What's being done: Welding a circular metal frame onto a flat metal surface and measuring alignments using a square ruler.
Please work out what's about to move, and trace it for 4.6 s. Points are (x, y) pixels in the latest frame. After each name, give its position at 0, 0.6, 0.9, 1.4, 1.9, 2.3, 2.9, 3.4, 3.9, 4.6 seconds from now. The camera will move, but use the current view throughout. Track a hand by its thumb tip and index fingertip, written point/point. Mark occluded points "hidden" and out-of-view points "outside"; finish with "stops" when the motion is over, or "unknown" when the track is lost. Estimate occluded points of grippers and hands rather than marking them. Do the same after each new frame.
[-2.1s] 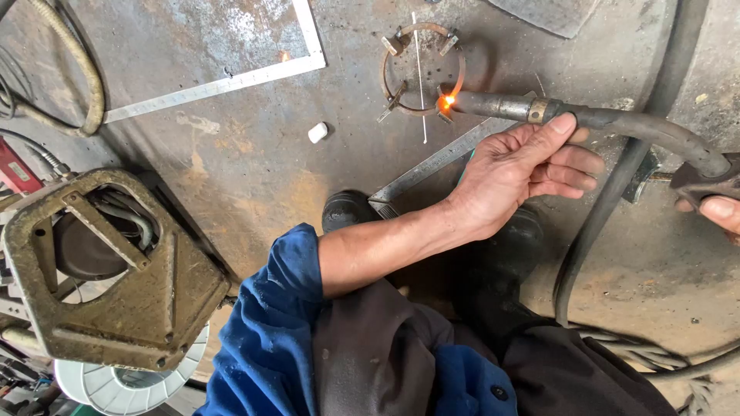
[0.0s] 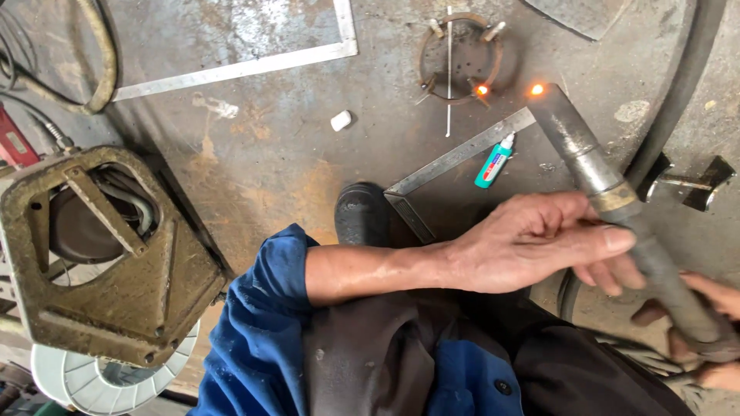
welding torch with curved neck: (634, 229) (598, 177) (586, 154) (574, 139) (571, 132) (603, 135) (612, 157) (500, 181) (496, 178) (506, 176)
circular metal frame with prongs: (459, 59) (459, 59) (459, 59) (476, 53) (478, 65) (478, 66) (492, 44) stops
left hand: (604, 238)/(624, 241) (426, 125)/(431, 123) (441, 91)/(438, 84) (457, 97)/(456, 92) (457, 97)/(461, 95) (461, 110)/(464, 110) (489, 157)/(497, 159) (489, 165)/(499, 173) (490, 163)/(494, 170) (499, 165)/(502, 170)
right hand: (692, 383)/(645, 292) (610, 302)/(641, 240) (598, 266)/(634, 214) (597, 241)/(631, 183) (594, 237)/(623, 178) (612, 256)/(653, 193) (610, 281)/(664, 223) (552, 275)/(600, 227) (538, 266)/(585, 225) (543, 264)/(588, 226)

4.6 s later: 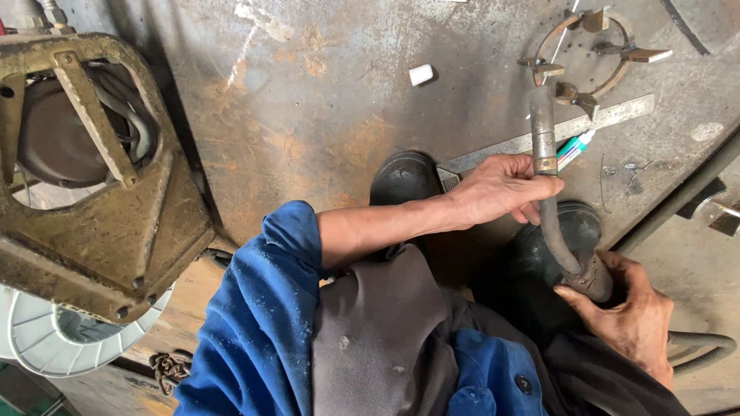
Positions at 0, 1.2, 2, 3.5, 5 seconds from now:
left hand: (559, 185)/(550, 190) (559, 179)/(548, 188) (562, 182)/(553, 185) (569, 175)/(559, 187) (575, 179)/(562, 188)

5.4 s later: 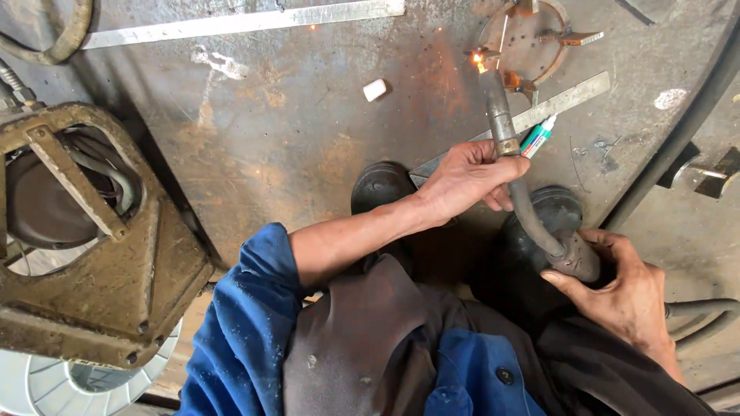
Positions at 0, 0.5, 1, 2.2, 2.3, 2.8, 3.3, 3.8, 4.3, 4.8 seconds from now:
welding torch with curved neck: (516, 181) (513, 183) (514, 184) (513, 186) (513, 187) (513, 193) (522, 202) (512, 210) (530, 188) (531, 173)
left hand: (524, 162)/(518, 174) (521, 163)/(516, 175) (520, 167)/(515, 177) (518, 170)/(513, 180) (519, 171)/(515, 179) (521, 178)/(515, 186) (537, 184)/(525, 194) (525, 192)/(515, 201) (544, 170)/(536, 178) (546, 153)/(542, 165)
right hand: (549, 277)/(591, 233) (546, 278)/(585, 239) (542, 279)/(581, 242) (546, 281)/(583, 247) (547, 283)/(582, 247) (546, 289)/(580, 247) (553, 295)/(591, 250) (558, 304)/(589, 252) (556, 288)/(597, 253) (551, 272)/(599, 240)

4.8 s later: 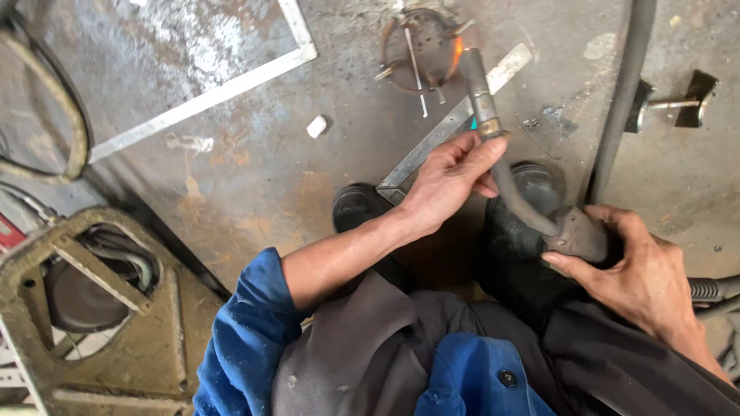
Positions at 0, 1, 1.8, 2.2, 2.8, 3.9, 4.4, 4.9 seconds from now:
welding torch with curved neck: (499, 164) (516, 153) (501, 139) (498, 139) (491, 147) (509, 157) (492, 175) (493, 176)
circular metal frame with prongs: (421, 51) (421, 51) (420, 61) (415, 66) (410, 74) (390, 71) (343, 123) (343, 123)
left hand: (497, 146)/(506, 153) (421, 142)/(432, 146) (388, 89)/(382, 78) (389, 90)/(381, 81) (393, 94)/(377, 91) (419, 129)/(408, 110) (472, 168)/(485, 168) (484, 169)/(487, 173)
right hand: (552, 259)/(600, 212) (560, 258)/(610, 210) (544, 241)/(593, 194) (542, 235)/(590, 184) (534, 239)/(580, 190) (554, 256)/(603, 214) (545, 267)/(589, 226) (553, 262)/(595, 214)

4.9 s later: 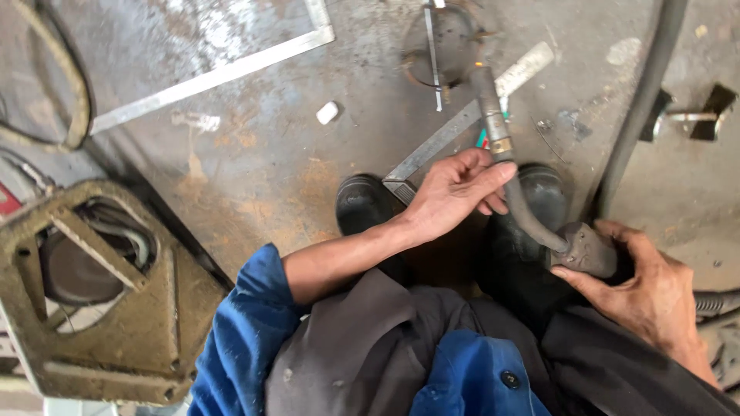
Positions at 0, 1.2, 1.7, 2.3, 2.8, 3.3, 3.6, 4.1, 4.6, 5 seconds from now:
welding torch with curved neck: (510, 179) (519, 174) (521, 105) (497, 89) (506, 187) (504, 184) (506, 184) (495, 178) (499, 179) (505, 176)
left hand: (505, 169)/(505, 175) (515, 161)/(501, 174) (504, 138)/(509, 120) (490, 133)/(504, 116) (494, 173)/(496, 185) (495, 167)/(496, 186) (497, 167)/(498, 185) (495, 164)/(491, 180) (495, 157)/(496, 172) (499, 156)/(496, 174)
right hand: (562, 269)/(607, 224) (561, 269)/(610, 231) (557, 213)/(605, 185) (541, 192)/(567, 165) (551, 278)/(594, 240) (548, 280)/(588, 244) (551, 281)/(594, 245) (546, 275)/(586, 234) (548, 276)/(586, 229) (554, 273)/(595, 232)

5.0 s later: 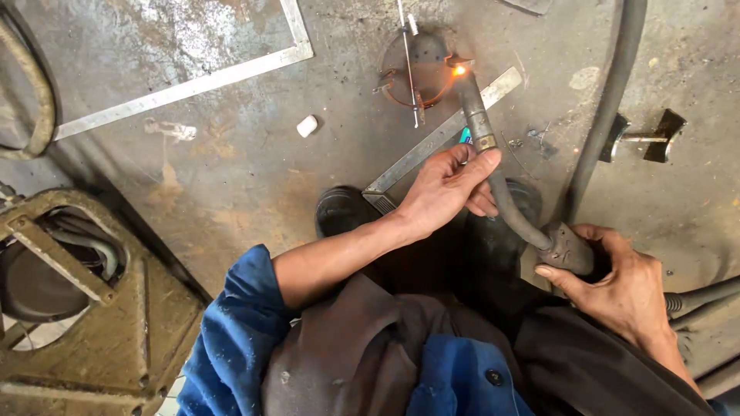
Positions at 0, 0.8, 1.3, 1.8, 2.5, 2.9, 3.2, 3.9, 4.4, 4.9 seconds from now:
welding torch with curved neck: (495, 176) (500, 180) (473, 203) (459, 189) (460, 189) (456, 191) (454, 192) (467, 193) (475, 203) (486, 180)
left hand: (491, 155)/(486, 173) (493, 162)/(490, 182) (461, 189)/(463, 193) (448, 170)/(452, 183) (448, 171)/(448, 188) (444, 173)/(446, 179) (444, 174)/(453, 177) (457, 177)/(458, 192) (464, 188)/(461, 199) (461, 187)/(473, 199)
right hand: (543, 272)/(580, 231) (549, 279)/(587, 223) (540, 289)/(565, 227) (515, 272)/(543, 230) (516, 274)/(546, 233) (506, 277)/(532, 234) (512, 276)/(534, 231) (519, 283)/(546, 236) (524, 289)/(551, 236) (529, 275)/(564, 225)

